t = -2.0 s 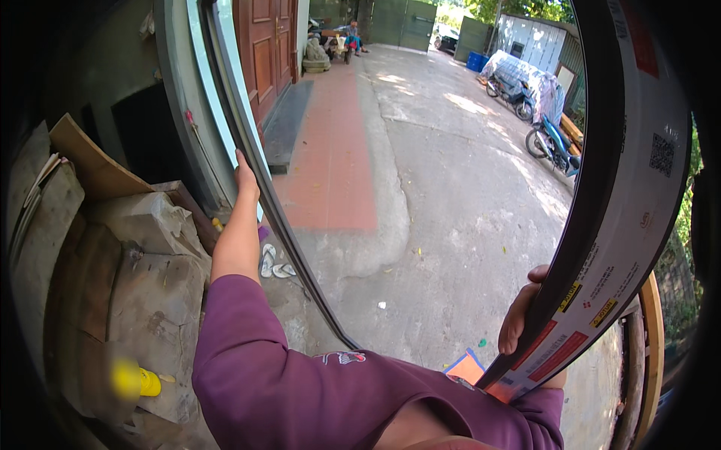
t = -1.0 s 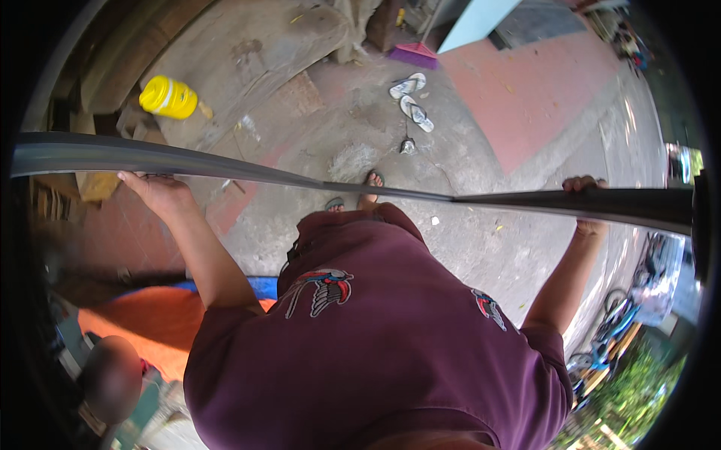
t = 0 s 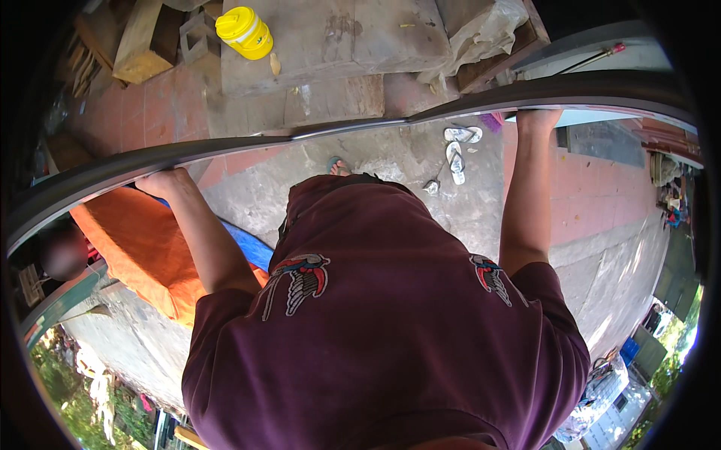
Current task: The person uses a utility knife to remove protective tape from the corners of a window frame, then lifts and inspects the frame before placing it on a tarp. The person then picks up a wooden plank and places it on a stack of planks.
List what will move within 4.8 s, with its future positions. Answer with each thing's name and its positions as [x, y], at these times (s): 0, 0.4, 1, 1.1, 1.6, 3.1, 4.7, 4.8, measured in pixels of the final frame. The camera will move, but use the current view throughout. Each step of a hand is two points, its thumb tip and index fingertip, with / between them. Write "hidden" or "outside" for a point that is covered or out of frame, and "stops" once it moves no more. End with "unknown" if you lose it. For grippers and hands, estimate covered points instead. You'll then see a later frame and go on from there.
dark aluminium window frame: [349, 126] [339, 123] outside outside outside outside stops
white printed protective tape strip: hidden hidden [115, 73] [127, 57] [147, 45] outside hidden hidden
left hand: [132, 164]/[136, 148] [151, 140]/[155, 128] [162, 106]/[170, 92] [164, 92]/[173, 78] [160, 72]/[175, 65] [256, 185]/[255, 182] [97, 179]/[101, 180] [79, 171]/[82, 171]
right hand: [562, 86]/[549, 71] [543, 82]/[533, 69] [510, 46]/[488, 46] [508, 38]/[487, 39] [487, 12]/[473, 15] [340, 102]/[348, 109] [137, 103]/[144, 104] [141, 106]/[146, 104]

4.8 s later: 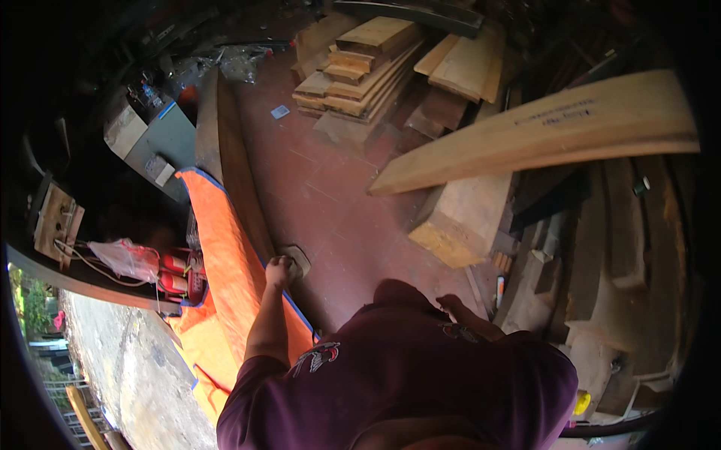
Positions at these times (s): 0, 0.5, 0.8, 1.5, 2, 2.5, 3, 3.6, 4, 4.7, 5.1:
utility knife blade: hidden hidden hidden [305, 24] [305, 24] [300, 33] [329, 40] [291, 72] [295, 167] [368, 439] outside
left hand: [283, 256]/[286, 259] [285, 269]/[283, 275] [285, 224]/[283, 230] [275, 92]/[276, 98] [292, 39]/[293, 41] [293, 37]/[295, 39] [328, 51]/[324, 50] [299, 95]/[289, 94] [328, 196]/[322, 194] [380, 369]/[384, 374] outside
right hand: [434, 305]/[435, 304] [383, 173]/[389, 179] [358, 132]/[363, 136] [352, 116]/[359, 123] [352, 97]/[350, 103] [324, 72]/[329, 79] [316, 56]/[322, 59] [297, 90]/[303, 93] [298, 189]/[302, 191] [358, 428]/[367, 418] outside

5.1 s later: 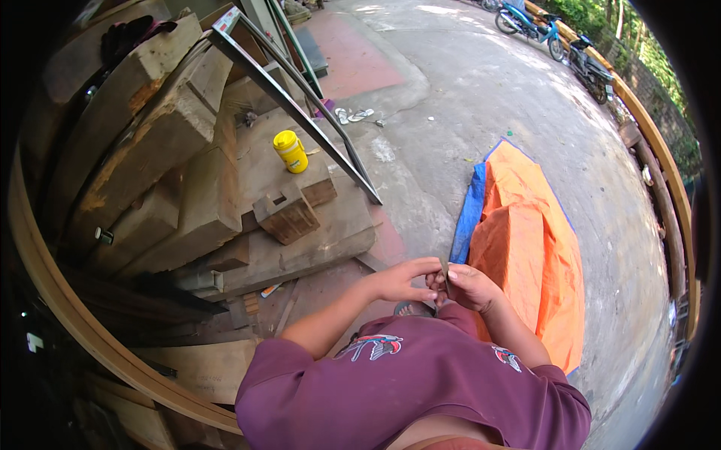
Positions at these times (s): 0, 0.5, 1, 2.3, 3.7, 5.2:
utility knife blade: [445, 273] [439, 124] [409, 54] [318, 71] [304, 93] [234, 81]
white printed protective tape strip: hidden [277, 87] [277, 87] [259, 87] [254, 92] [257, 85]
left hand: [434, 298]/[449, 268] [428, 158]/[420, 157] [241, 55]/[233, 54] [211, 56]/[212, 52] [228, 59]/[228, 56] [231, 52]/[228, 50]
right hand: [453, 270]/[435, 280] [446, 145]/[439, 152] [413, 64]/[406, 67] [316, 73]/[316, 79] [309, 99]/[311, 105] [251, 65]/[249, 72]

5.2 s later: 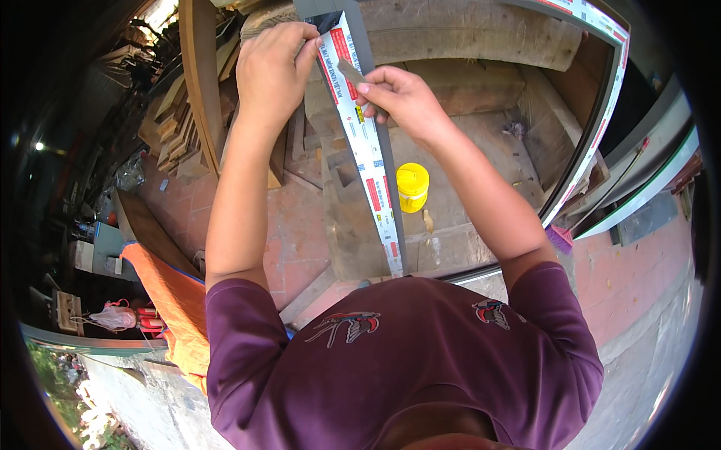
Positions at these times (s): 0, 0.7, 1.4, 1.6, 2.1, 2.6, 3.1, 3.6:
utility knife blade: [353, 75] hidden hidden hidden [378, 55] [363, 29] [354, 23] [354, 37]
left hand: [317, 42]/[309, 36] [337, 47]/[330, 44] [337, 44]/[330, 41] [329, 47]/[322, 42] [326, 39]/[316, 54] [330, 34]/[330, 47] [333, 42]/[330, 52] [337, 44]/[333, 56]
right hand: [359, 89]/[361, 92] [333, 51]/[332, 58] [328, 50]/[325, 56] [339, 63]/[339, 69] [395, 58]/[397, 62] [378, 26]/[381, 29] [363, 34]/[362, 19] [358, 39]/[361, 43]

